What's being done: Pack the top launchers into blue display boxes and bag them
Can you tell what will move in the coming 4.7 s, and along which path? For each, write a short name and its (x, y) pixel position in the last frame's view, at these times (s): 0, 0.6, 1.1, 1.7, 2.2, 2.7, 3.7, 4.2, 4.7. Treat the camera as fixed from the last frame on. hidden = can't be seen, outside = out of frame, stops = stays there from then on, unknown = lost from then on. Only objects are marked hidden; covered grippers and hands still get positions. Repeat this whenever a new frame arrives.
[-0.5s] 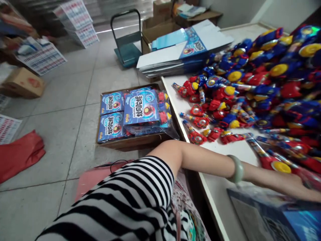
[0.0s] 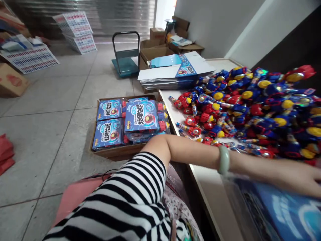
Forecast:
bagged blue display box of launchers: hidden (126, 54) (131, 85) (132, 93) (142, 93) (145, 94) (149, 91) stops
flat blue and white display box: (182, 67) (182, 67) (182, 67) (182, 67) (182, 67) (182, 67) (182, 67) (186, 63) (192, 60)

